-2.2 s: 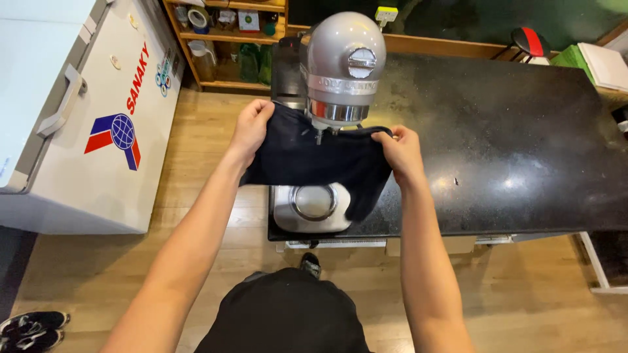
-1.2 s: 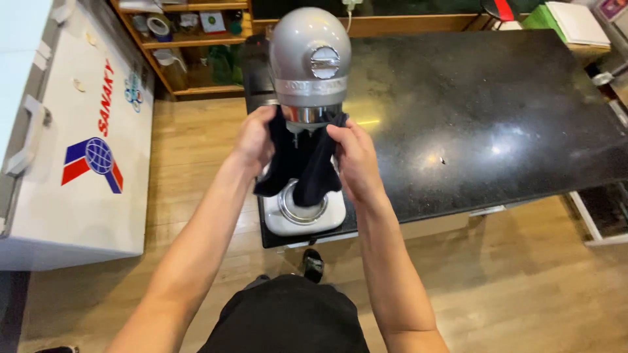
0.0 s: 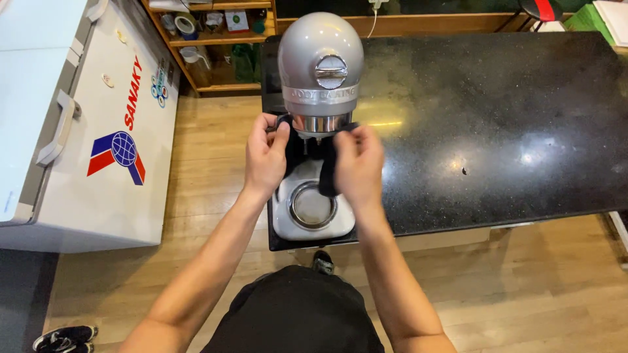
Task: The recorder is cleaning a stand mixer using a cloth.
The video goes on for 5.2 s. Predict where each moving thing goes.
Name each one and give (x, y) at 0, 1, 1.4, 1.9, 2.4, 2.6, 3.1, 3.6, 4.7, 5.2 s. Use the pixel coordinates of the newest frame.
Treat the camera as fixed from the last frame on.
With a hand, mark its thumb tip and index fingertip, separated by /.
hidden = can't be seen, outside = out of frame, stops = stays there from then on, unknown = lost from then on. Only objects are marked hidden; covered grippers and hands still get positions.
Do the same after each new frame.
black cloth: (316, 155) (305, 173) (301, 167) (297, 164) (298, 155) (302, 168) (294, 166) (304, 175) (296, 167) (298, 166)
left hand: (285, 124)/(285, 127) (294, 143)/(295, 132) (280, 145)/(285, 137) (279, 145)/(282, 142) (284, 150)/(288, 145) (282, 151)/(286, 146) (279, 150)/(284, 142) (284, 147)/(289, 141) stops
right hand: (341, 134)/(342, 139) (329, 140)/(330, 130) (306, 150)/(316, 135) (310, 152)/(312, 147) (323, 142)/(325, 155) (336, 146)/(333, 154) (323, 151)/(325, 156) (327, 151)/(334, 162) (319, 142)/(325, 160) (320, 147)/(326, 161)

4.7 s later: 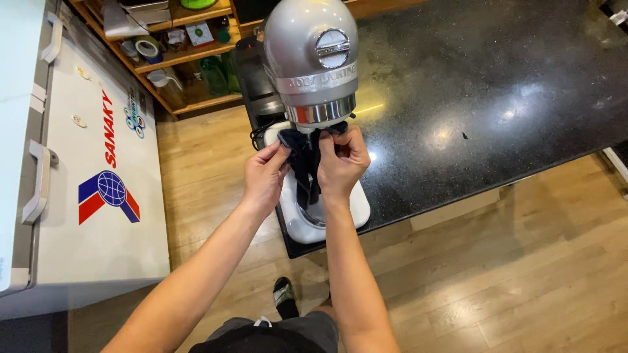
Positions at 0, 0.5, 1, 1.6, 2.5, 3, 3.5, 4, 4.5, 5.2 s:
black cloth: (305, 162) (307, 160) (307, 166) (303, 160) (312, 166) (308, 178) (321, 180) (318, 176) (315, 174) (307, 172)
left hand: (285, 145)/(290, 138) (288, 147)/(291, 142) (281, 144)/(284, 138) (280, 140)/(286, 134) (279, 145)/(285, 139) (298, 153)/(297, 145) (300, 162)/(297, 158) (301, 139)/(301, 146) (301, 138)/(299, 148) (289, 143)/(288, 150)
right hand: (325, 130)/(335, 147) (326, 135)/(336, 149) (328, 138)/(335, 146) (320, 140)/(327, 139) (332, 130)/(325, 117) (309, 144)/(311, 125) (329, 161)/(335, 161) (329, 124)/(322, 118) (324, 119)/(323, 118) (318, 129)/(314, 123)

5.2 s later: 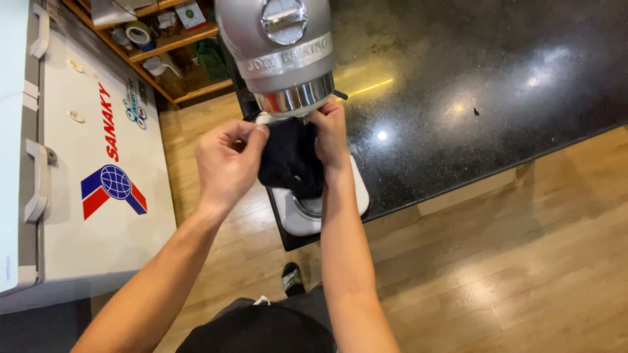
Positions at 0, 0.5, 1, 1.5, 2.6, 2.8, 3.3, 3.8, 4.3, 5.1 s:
black cloth: (291, 157) (299, 163) (285, 170) (282, 160) (271, 144) (268, 153) (282, 160) (304, 143) (334, 126) (305, 113)
left hand: (263, 126)/(263, 134) (274, 138)/(272, 145) (278, 123)/(276, 127) (264, 120)/(263, 126) (250, 108)/(256, 114) (253, 110)/(255, 117) (262, 121)/(263, 127) (259, 105)/(261, 104) (265, 113)/(263, 109) (291, 107)/(262, 98)
right hand: (304, 108)/(299, 102) (323, 103)/(315, 98) (302, 110)/(283, 102) (304, 116)/(290, 112) (298, 100)/(317, 121) (287, 101)/(310, 119) (314, 122)/(330, 125) (316, 153)/(322, 143) (367, 141)/(375, 134) (300, 105)/(310, 101)

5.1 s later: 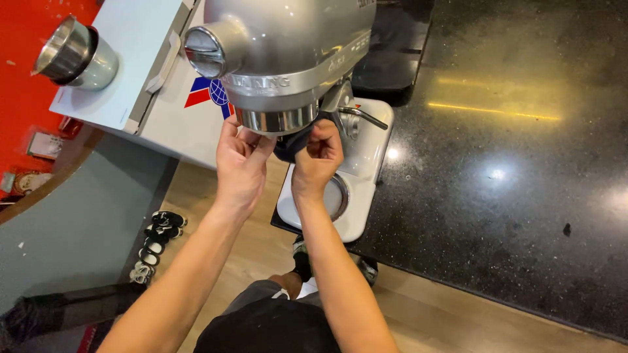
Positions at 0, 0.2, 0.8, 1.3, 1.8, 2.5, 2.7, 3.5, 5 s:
left hand: (273, 135)/(253, 114) (273, 134)/(254, 114) (272, 137)/(254, 116) (267, 138)/(251, 118) (270, 141)/(251, 129) (270, 143)/(253, 129) (268, 141)/(253, 124) (266, 142)/(254, 117) (264, 140)/(251, 126)
right hand: (295, 134)/(311, 135) (313, 126)/(314, 139) (304, 129)/(316, 141) (302, 136)/(312, 122) (285, 139)/(308, 139) (302, 135)/(306, 143) (288, 142)/(304, 141) (295, 122)/(286, 116) (293, 141)/(298, 143)

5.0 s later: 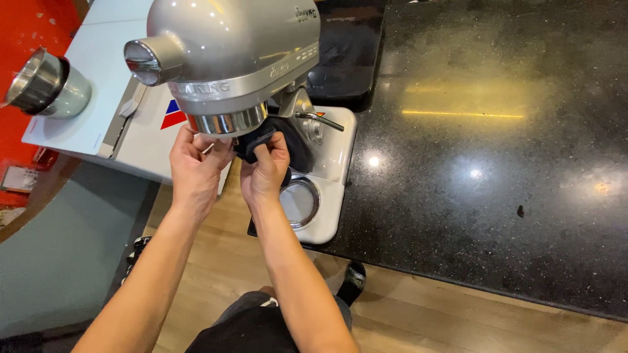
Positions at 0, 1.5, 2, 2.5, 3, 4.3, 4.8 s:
black cloth: (263, 137) (267, 182) (258, 196) (225, 169) (238, 178) (262, 159) (307, 161)
left hand: (226, 136)/(213, 124) (208, 177)/(189, 179) (181, 193)/(165, 196) (176, 180)/(159, 179) (182, 174)/(166, 171) (207, 147)/(171, 142) (224, 148)/(212, 155)
right hand: (257, 138)/(262, 139) (325, 175)/(338, 166) (341, 171)/(343, 173) (256, 149)/(268, 138) (275, 160)/(274, 149) (329, 164)/(337, 156) (380, 163)/(387, 155)

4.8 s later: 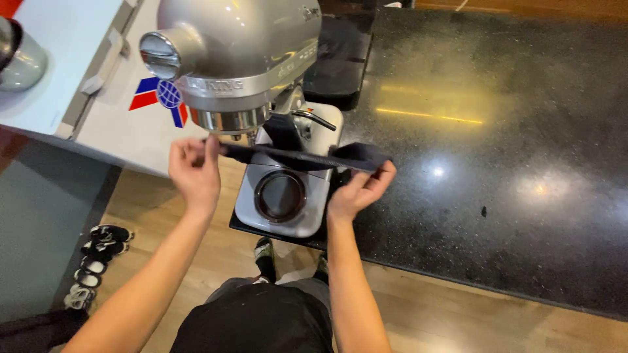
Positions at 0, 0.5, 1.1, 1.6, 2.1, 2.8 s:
black cloth: (299, 159) (322, 202) (281, 216) (253, 209) (267, 130) (261, 125)
left hand: (214, 141)/(202, 147) (287, 200)/(275, 185) (264, 209)/(260, 191) (246, 195)/(241, 181) (224, 108)/(219, 103) (215, 117)/(223, 105)
right hand: (370, 164)/(376, 157) (343, 192)/(332, 154) (301, 185)/(279, 193) (277, 212)/(282, 197) (282, 103)/(292, 93) (270, 120)/(278, 122)

